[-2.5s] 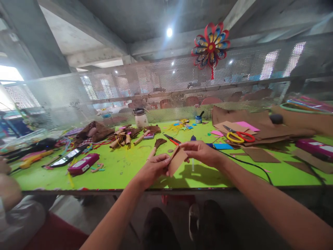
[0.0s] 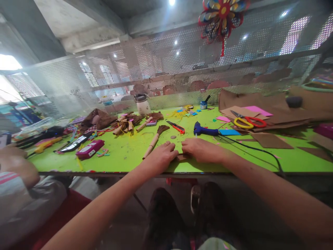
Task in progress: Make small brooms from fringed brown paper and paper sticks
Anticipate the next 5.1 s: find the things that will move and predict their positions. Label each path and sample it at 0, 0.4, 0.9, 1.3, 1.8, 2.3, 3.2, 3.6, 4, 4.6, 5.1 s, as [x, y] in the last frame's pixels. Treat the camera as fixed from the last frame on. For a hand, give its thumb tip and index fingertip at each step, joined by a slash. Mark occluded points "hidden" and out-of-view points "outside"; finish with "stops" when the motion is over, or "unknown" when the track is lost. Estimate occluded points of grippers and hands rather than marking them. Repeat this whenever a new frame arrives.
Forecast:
small brown paper piece: [181, 158] [178, 152] [179, 152] [181, 152] [182, 154] [183, 153] [182, 154] [182, 156] [183, 155] [184, 151] [181, 154]
left hand: [175, 157]/[173, 160] [177, 142]/[173, 151] [178, 145]/[178, 150] [178, 147]/[181, 149] [178, 150]/[178, 155] [179, 150]/[178, 156] [177, 150]/[174, 156] [177, 151]/[175, 157] [179, 151]/[176, 158] [177, 150]/[177, 155] [175, 141]/[178, 145]
right hand: [189, 154]/[189, 157] [186, 148]/[186, 151] [183, 145]/[182, 146] [183, 145]/[185, 148] [184, 147]/[186, 149] [185, 146]/[191, 151] [183, 146]/[186, 150] [182, 149]/[186, 154] [182, 148]/[189, 152] [188, 148]/[178, 143] [184, 151]/[185, 154]

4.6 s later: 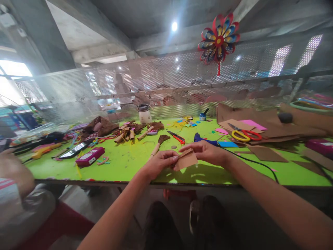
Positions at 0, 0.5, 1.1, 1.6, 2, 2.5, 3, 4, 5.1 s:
small brown paper piece: [186, 160] [183, 163] [183, 167] [181, 167] [180, 168] [180, 168] [180, 167] [180, 168] [184, 158]
left hand: [180, 159]/[179, 164] [177, 150]/[179, 155] [179, 162]/[178, 165] [178, 162]/[177, 164] [179, 163]/[177, 164] [176, 163]/[173, 167] [176, 163]/[174, 166] [176, 164]/[172, 168] [184, 153]/[179, 161]
right hand: [190, 157]/[180, 152] [187, 160]/[187, 163] [184, 162]/[184, 165] [184, 162]/[183, 164] [183, 163]/[185, 165] [184, 165]/[188, 167] [186, 163]/[189, 166] [189, 163]/[189, 166] [186, 153]/[188, 157]

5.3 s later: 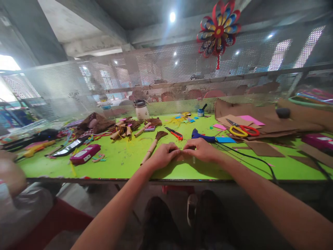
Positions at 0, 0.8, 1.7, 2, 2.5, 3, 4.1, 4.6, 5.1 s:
left hand: [181, 151]/[177, 158] [179, 156]/[179, 161] [174, 153]/[173, 159] [175, 153]/[175, 158] [178, 153]/[174, 161] [175, 149]/[170, 155] [174, 143]/[177, 147] [174, 157]/[173, 160] [173, 157]/[173, 158]
right hand: [184, 152]/[185, 155] [185, 154]/[185, 159] [185, 154]/[185, 157] [183, 153]/[187, 158] [182, 153]/[188, 158] [185, 147]/[188, 153] [183, 154]/[184, 157] [181, 158]/[182, 161] [181, 156]/[180, 159]

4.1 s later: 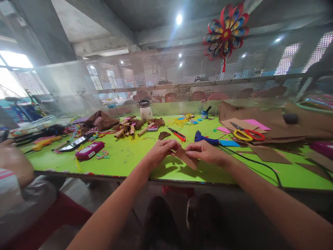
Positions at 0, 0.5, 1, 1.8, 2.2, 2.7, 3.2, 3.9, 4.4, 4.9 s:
small brown paper piece: [185, 157] [181, 162] [180, 161] [181, 161] [181, 161] [181, 161] [180, 160] [180, 157] [181, 154] [183, 150]
left hand: [177, 143]/[180, 148] [177, 157]/[176, 160] [175, 157]/[175, 159] [175, 157]/[175, 161] [172, 160]/[175, 162] [171, 156]/[174, 160] [171, 157]/[175, 160] [181, 151]/[174, 159] [180, 148]/[178, 157] unknown
right hand: [186, 155]/[186, 158] [184, 159]/[184, 162] [183, 157]/[182, 160] [188, 157]/[188, 160] [191, 159]/[190, 162] [188, 158]/[188, 160] [187, 160]/[187, 161] [185, 154]/[187, 157] [185, 152]/[184, 154] [187, 149]/[181, 145]

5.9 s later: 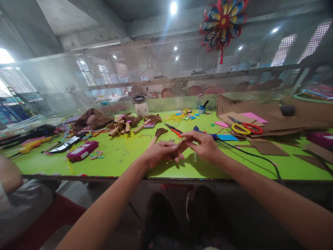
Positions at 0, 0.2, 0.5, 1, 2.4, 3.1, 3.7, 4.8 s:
small brown paper piece: [180, 149] [181, 149] [180, 150] [181, 150] [181, 143] [182, 156] [178, 160] [178, 160]
left hand: [180, 147]/[184, 152] [180, 149]/[184, 152] [182, 149]/[185, 152] [184, 150]/[185, 153] [175, 147]/[174, 153] [175, 144]/[177, 146] [176, 158]/[174, 161] [175, 157]/[175, 160]
right hand: [186, 143]/[181, 138] [186, 146]/[181, 139] [183, 148]/[180, 145] [183, 146]/[184, 149] [191, 141]/[182, 136] [184, 157]/[185, 160] [181, 159]/[181, 162] [184, 158]/[185, 160]

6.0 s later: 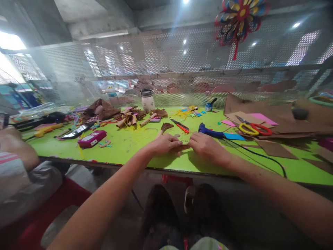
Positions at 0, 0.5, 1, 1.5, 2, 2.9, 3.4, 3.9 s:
small brown paper piece: [184, 147] [184, 144] [186, 144] [184, 145] [186, 146] [193, 138] [182, 146] [180, 153]
right hand: [192, 146]/[193, 149] [189, 144]/[185, 141] [186, 142]/[190, 146] [186, 144]/[188, 148] [190, 143]/[188, 148] [194, 137]/[192, 139] [184, 148]/[187, 154] [186, 153]/[185, 155]

